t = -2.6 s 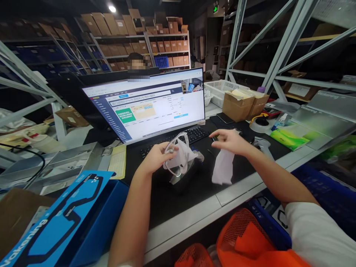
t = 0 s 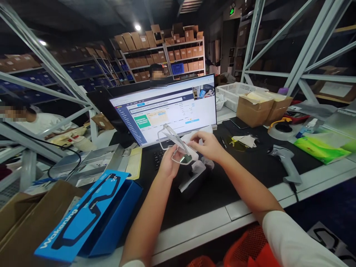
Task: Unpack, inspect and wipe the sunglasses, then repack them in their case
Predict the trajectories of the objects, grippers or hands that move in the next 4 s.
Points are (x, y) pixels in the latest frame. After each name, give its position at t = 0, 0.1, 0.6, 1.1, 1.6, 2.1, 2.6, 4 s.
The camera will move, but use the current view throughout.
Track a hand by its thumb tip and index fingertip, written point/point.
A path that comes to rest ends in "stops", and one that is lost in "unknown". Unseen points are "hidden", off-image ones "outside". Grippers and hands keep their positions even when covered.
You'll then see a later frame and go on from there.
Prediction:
white-framed sunglasses: (177, 145) (178, 146) (177, 145) (168, 140) (174, 143) (168, 141) (175, 141) (193, 155)
large white protective sleeve: (192, 137) (193, 137) (194, 140) (218, 147) (195, 154) (187, 149) (185, 147) (192, 154)
left hand: (178, 143)/(182, 143) (180, 144)/(183, 144) (178, 144)/(181, 141) (169, 142)/(170, 140) (176, 147)/(171, 144) (171, 142)/(168, 143) (179, 146)/(171, 144) (192, 157)/(186, 152)
right hand: (191, 142)/(192, 142) (190, 142)/(190, 144) (200, 133)/(201, 139) (225, 151)/(228, 153) (198, 146)/(204, 152) (192, 145)/(198, 152) (191, 144)/(195, 150) (196, 144)/(200, 150)

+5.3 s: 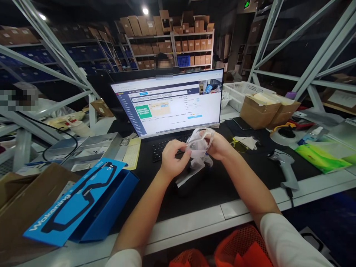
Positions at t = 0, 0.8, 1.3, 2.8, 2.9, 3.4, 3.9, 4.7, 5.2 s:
white-framed sunglasses: (200, 141) (196, 140) hidden (196, 141) (197, 140) (197, 141) (194, 143) (186, 149) (194, 145)
large white protective sleeve: (197, 147) (194, 145) (193, 144) (193, 148) (194, 146) (196, 142) (192, 143) (184, 146) (190, 151)
left hand: (189, 150)/(186, 147) (185, 150)/(186, 151) (185, 153)/(185, 156) (185, 148)/(187, 153) (186, 148)/(188, 153) (187, 149)/(189, 152) (187, 147)/(184, 151) (186, 144)/(180, 152) (178, 150)/(182, 152)

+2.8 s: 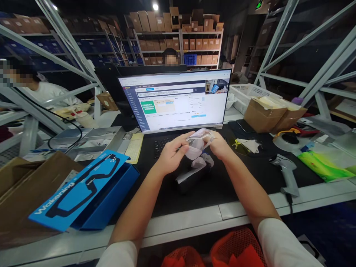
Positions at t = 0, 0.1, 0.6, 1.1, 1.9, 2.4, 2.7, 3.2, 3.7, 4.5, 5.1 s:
white-framed sunglasses: (199, 139) (200, 139) (201, 140) (197, 141) (189, 147) (197, 144) (197, 146) (191, 139) hidden hidden hidden
large white protective sleeve: (196, 146) (197, 145) (199, 141) (196, 142) (187, 144) (193, 149) (192, 150) (186, 148) (181, 143) (194, 157) (237, 148)
left hand: (189, 146)/(189, 151) (190, 146)/(191, 151) (190, 147)/(191, 150) (190, 145)/(186, 149) (189, 142)/(183, 150) (182, 148)/(185, 149) (182, 148)/(186, 149) (178, 140)/(181, 140) (173, 132)/(175, 133) (209, 133)/(210, 134) (218, 158)/(215, 157)
right hand: (201, 137)/(202, 142) (202, 137)/(203, 141) (203, 133)/(206, 139) (197, 136)/(202, 142) (195, 140)/(197, 145) (201, 137)/(204, 142) (199, 141)/(203, 144) (194, 132)/(201, 138) (192, 128)/(199, 127) (196, 145)/(195, 143) (240, 132)/(234, 137)

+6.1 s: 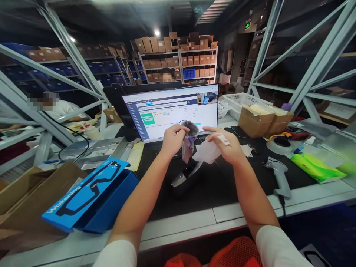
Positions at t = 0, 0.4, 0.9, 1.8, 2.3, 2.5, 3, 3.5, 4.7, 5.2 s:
large white protective sleeve: (209, 151) (211, 139) (187, 151) (185, 149) (185, 147) (185, 148) (199, 152) hidden hidden hidden
grey drawstring pouch: (189, 142) (181, 153) (176, 151) (172, 149) (172, 147) (177, 150) (174, 157) (166, 161) (187, 149) (174, 147)
left hand: (183, 131)/(188, 131) (179, 158)/(187, 143) (182, 155)/(181, 137) (169, 154)/(178, 139) (167, 149)/(174, 135) (169, 147)/(176, 135) (193, 163)/(201, 160) (186, 161)/(194, 158) (185, 147)/(185, 145) (165, 146)/(166, 138)
right hand: (215, 135)/(209, 142) (245, 128)/(223, 122) (200, 163)/(192, 161) (193, 145)/(182, 144) (193, 141)/(185, 142) (191, 144)/(188, 146) (190, 145)/(189, 148) (183, 157)/(178, 153) (195, 144)/(195, 143) (197, 142)/(194, 143)

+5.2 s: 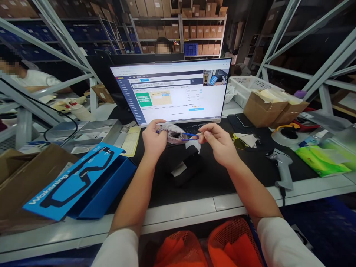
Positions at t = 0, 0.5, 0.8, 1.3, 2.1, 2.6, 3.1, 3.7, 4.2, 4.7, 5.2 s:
grey drawstring pouch: (175, 135) (170, 142) (165, 141) (146, 177) (189, 164) (177, 168) (175, 169) (176, 172) (179, 177) (182, 175) (185, 176)
black glasses case: (187, 170) (187, 170) (187, 170) (186, 171) (183, 172) (186, 175) (182, 176) (180, 178) (185, 184) (187, 182) (194, 181)
left hand: (164, 132)/(165, 123) (135, 121)/(120, 128) (145, 126)/(135, 135) (211, 178)/(212, 171) (170, 171)/(177, 156) (169, 162)/(172, 154) (171, 164)/(172, 156) (178, 173)/(174, 159) (181, 187)/(173, 185) (185, 182)/(177, 186) (185, 192)/(189, 168)
right hand: (205, 130)/(201, 131) (215, 117)/(216, 115) (182, 152)/(181, 138) unknown

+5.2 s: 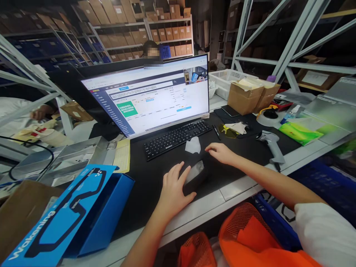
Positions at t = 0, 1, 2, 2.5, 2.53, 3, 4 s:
black glasses case: (199, 178) (191, 183) stops
small white wiping cloth: (193, 145) (185, 145) (183, 161) (186, 164) (183, 163) (181, 167) (187, 168)
yellow spare lens: (229, 131) (229, 131) (200, 124) (171, 146) (168, 146) (168, 147) (176, 147)
small white lens sleeve: (238, 128) (238, 128) (238, 128) (238, 128) (238, 128) (230, 130) (198, 142)
left hand: (192, 192)/(190, 168) (182, 136)/(183, 137) (191, 145)/(190, 139) (188, 148)/(186, 137) (187, 147)/(185, 137) (174, 144)/(176, 135) (181, 145)/(184, 136)
right hand: (208, 152)/(202, 152) (191, 137)/(192, 138) (209, 127)/(208, 129) (187, 145)/(184, 146) (188, 143)/(183, 142) unknown

